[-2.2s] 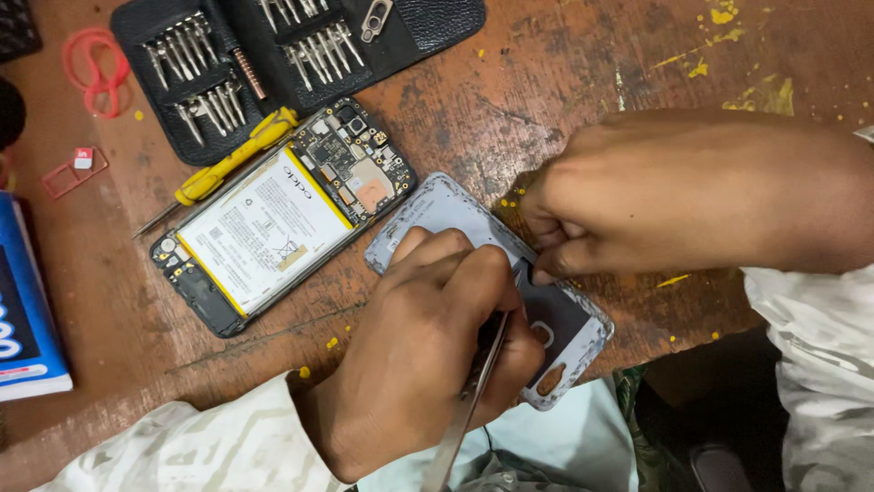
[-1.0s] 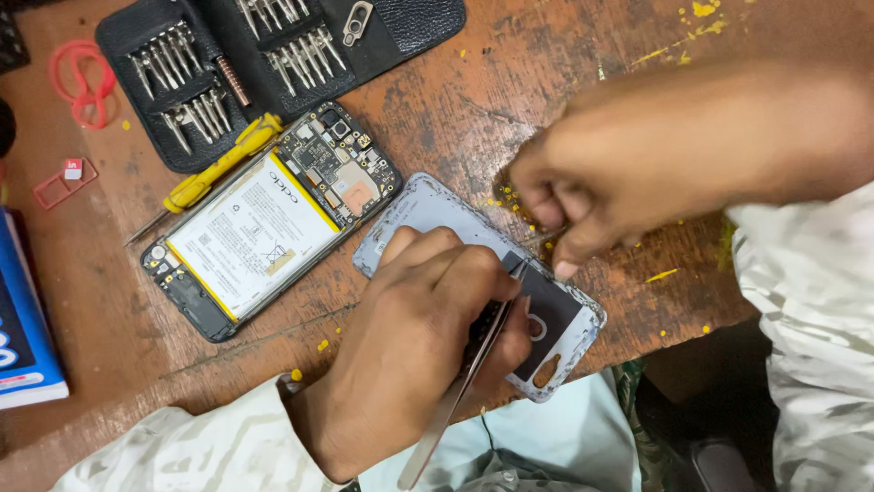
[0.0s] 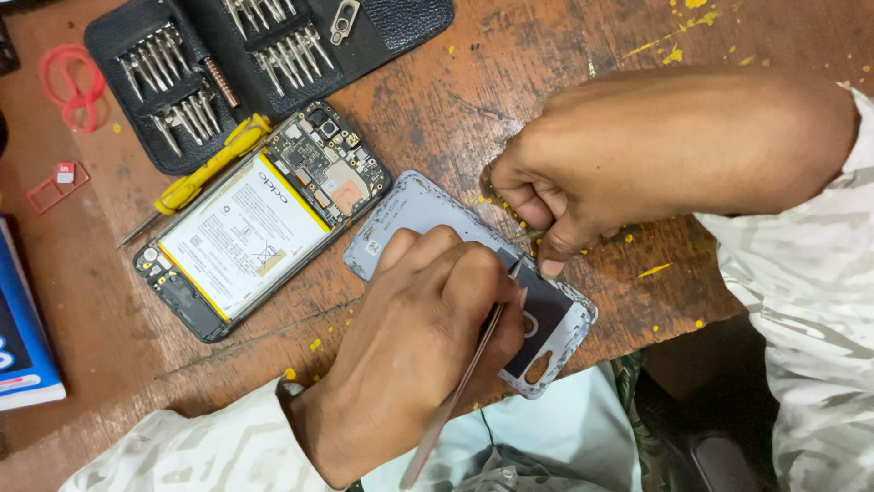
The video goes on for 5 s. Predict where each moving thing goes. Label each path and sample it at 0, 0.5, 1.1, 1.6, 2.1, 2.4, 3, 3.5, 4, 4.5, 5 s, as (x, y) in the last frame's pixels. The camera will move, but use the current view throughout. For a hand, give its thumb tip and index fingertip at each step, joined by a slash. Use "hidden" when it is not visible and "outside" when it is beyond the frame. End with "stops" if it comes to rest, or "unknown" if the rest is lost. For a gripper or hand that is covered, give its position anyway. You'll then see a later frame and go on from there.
metal tweezers: (463, 374) (469, 377) (465, 377) (464, 380) (496, 387) (494, 394) (492, 387) (494, 388) stops
left hand: (517, 321)/(503, 306) (519, 324)/(505, 305) (516, 342)/(505, 314) (513, 338)/(503, 317) (536, 346)/(520, 329) (537, 339)/(527, 314) (533, 327)/(517, 308) (547, 341)/(526, 329) (544, 338)/(528, 327) (545, 340)/(528, 325) (547, 349)/(527, 335)
right hand: (570, 242)/(569, 207) (565, 244)/(562, 212) (565, 244)/(566, 211) (569, 245)/(570, 210) (536, 224)/(539, 204) (518, 251)/(501, 210) (518, 259)/(497, 205) (517, 260)/(498, 207) (521, 263)/(502, 207) (518, 262)/(500, 205) (524, 256)/(509, 206)

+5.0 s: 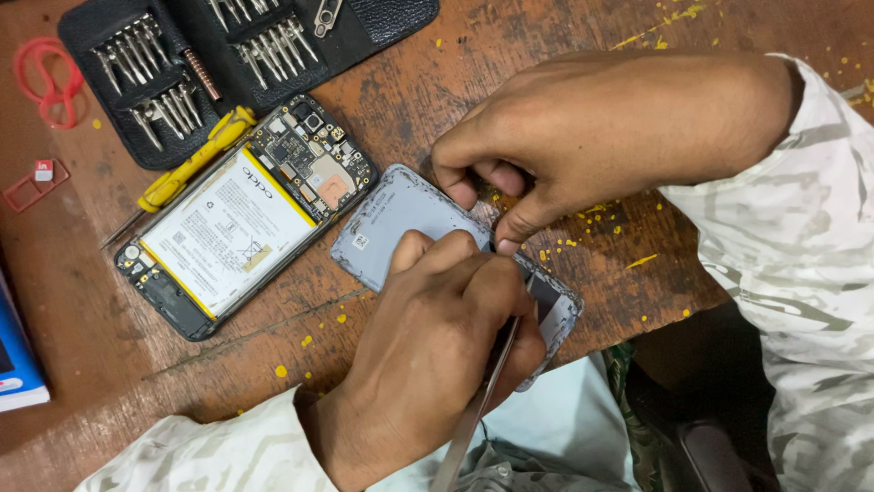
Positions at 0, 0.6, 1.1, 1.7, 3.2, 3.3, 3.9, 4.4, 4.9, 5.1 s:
phone back cover (grey inside, red outside): (457, 275) (457, 274) (457, 274) (454, 275) (505, 282) (500, 291) (627, 280) (522, 244) (528, 240) (544, 224)
metal tweezers: (488, 384) (486, 387) (486, 380) (490, 382) (444, 307) (440, 315) (347, 366) (453, 439) (459, 413) (303, 410)
left hand: (535, 342)/(514, 329) (533, 339)/(517, 332) (537, 332)/(516, 322) (536, 328)/(516, 318) (498, 330)/(493, 199) (506, 328)/(495, 205) (473, 389)/(443, 233) (479, 402)/(502, 373) (478, 407)/(518, 344) (375, 340)/(379, 302)
right hand: (510, 249)/(494, 199) (503, 258)/(486, 198) (495, 254)/(487, 203) (491, 254)/(489, 199) (565, 363)/(551, 287) (568, 375)/(539, 305) (702, 264)/(727, 233) (514, 144)/(462, 141) (449, 233)/(356, 156) (469, 194)/(437, 149)

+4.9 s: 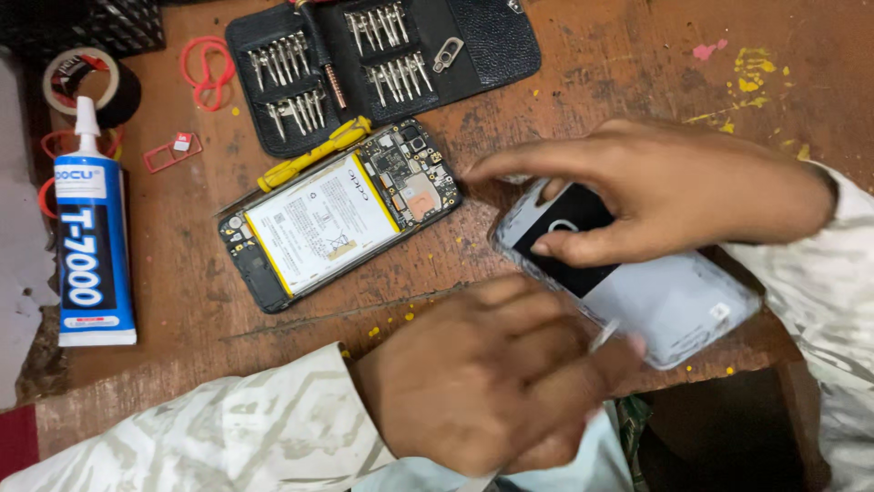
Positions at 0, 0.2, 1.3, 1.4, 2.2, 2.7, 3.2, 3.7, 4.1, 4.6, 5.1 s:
phone back cover (grey inside, red outside): (624, 268) (629, 260) (631, 276) (635, 276) (643, 283) (645, 288) (643, 290) (631, 310) (540, 366) (593, 357) (632, 350)
metal tweezers: (557, 403) (422, 373) (443, 360) (454, 354) (455, 349) (455, 352) (455, 351) (454, 352) (457, 352) (461, 352) (454, 357)
left hand: (574, 402)/(624, 349) (493, 325)/(500, 293) (504, 313)/(496, 289) (505, 313)/(505, 283) (505, 311)/(496, 285) (503, 317)/(493, 287) (502, 316)/(492, 287) (499, 313)/(492, 287) (507, 310)/(491, 285) (504, 313)/(493, 283) (505, 325)/(496, 298)
right hand: (550, 251)/(479, 172) (565, 222)/(537, 180) (563, 223)/(542, 165) (561, 220)/(541, 163) (551, 234)/(544, 198) (568, 241)/(543, 196) (562, 242)/(544, 198) (611, 196)/(530, 208) (647, 281)/(564, 263) (611, 226)/(601, 256) (598, 227)/(597, 254)

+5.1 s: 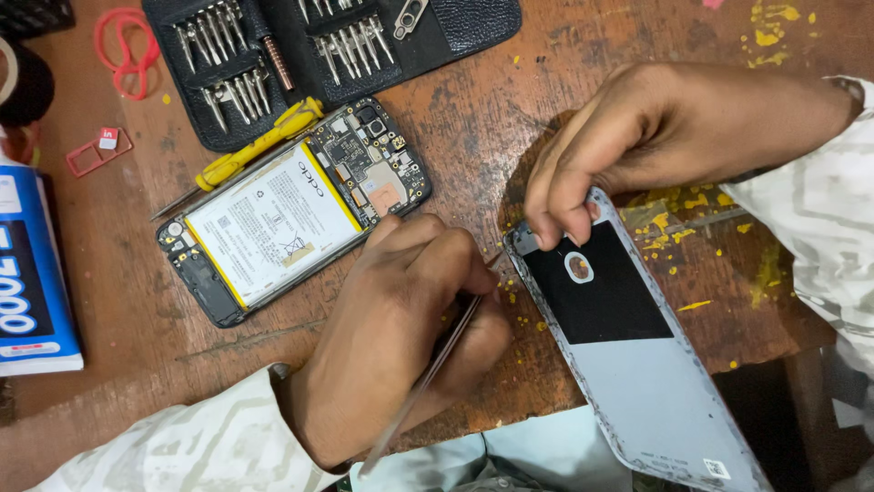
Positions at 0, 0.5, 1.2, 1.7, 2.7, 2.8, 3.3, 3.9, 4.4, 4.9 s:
phone back cover (grey inside, red outside): (628, 346) (624, 346) (623, 348) (625, 349) (626, 352) (625, 352) (622, 351) (609, 347) stops
left hand: (488, 325)/(477, 298) (487, 317)/(480, 286) (495, 304)/(485, 277) (488, 322)/(481, 291) (489, 322)/(483, 294) (495, 316)/(486, 291) (498, 318)/(490, 297) (501, 317)/(488, 295) (498, 329)/(487, 302) (497, 326)/(491, 300)

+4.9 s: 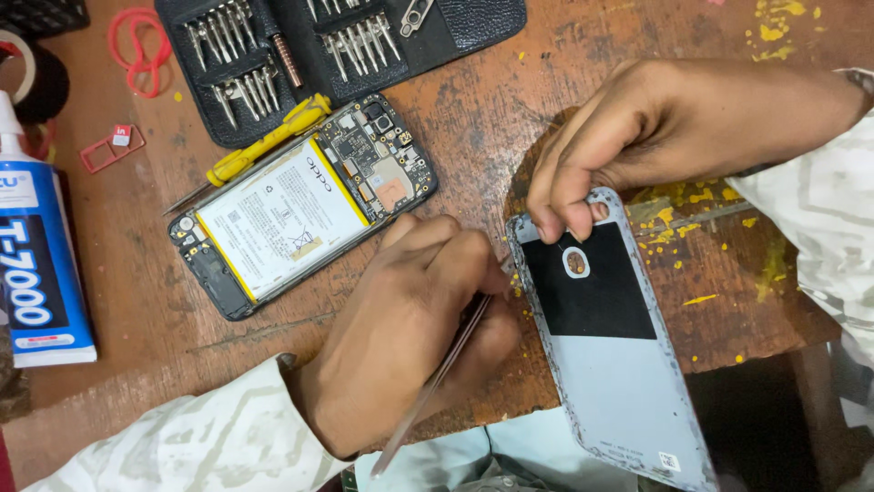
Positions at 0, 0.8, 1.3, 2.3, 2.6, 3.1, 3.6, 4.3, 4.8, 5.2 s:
phone back cover (grey inside, red outside): (608, 340) (607, 343) (608, 342) (609, 343) (611, 343) (617, 347) (618, 351) stops
metal tweezers: (442, 366) (437, 371) (427, 363) (436, 367) (442, 369) (438, 374) (437, 371) (433, 370) (434, 383) (433, 380)
left hand: (498, 319)/(492, 293) (495, 339)/(488, 318) (494, 325)/(486, 299) (500, 331)/(493, 305) (499, 332)/(492, 307) (495, 339)/(492, 318) (497, 334)/(491, 306) (498, 337)/(491, 312) (496, 349)/(493, 325) (501, 348)/(497, 326)
right hand: (586, 210)/(591, 240) (589, 214)/(591, 241) (590, 206)/(587, 238) (588, 210)/(583, 244) (585, 209)/(584, 244) (582, 221)/(581, 251) (589, 223)/(582, 249) (583, 229)/(584, 256) stops

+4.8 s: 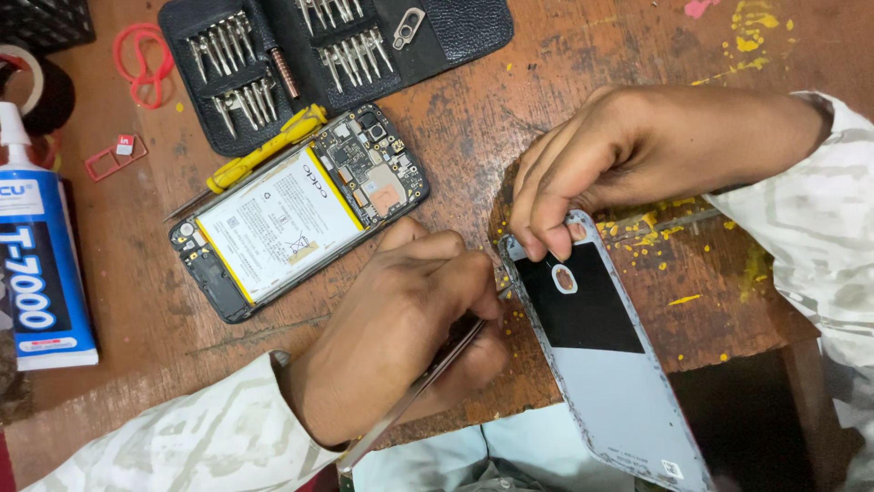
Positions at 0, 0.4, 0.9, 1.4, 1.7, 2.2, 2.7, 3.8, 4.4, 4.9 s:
left hand: (487, 348)/(483, 324) (491, 347)/(487, 325) (489, 337)/(484, 319) (485, 342)/(481, 324) (484, 341)/(480, 323) (490, 359)/(486, 330) (482, 340)/(478, 325) (484, 337)/(485, 321) (485, 356)/(475, 334) (480, 329)/(481, 315)

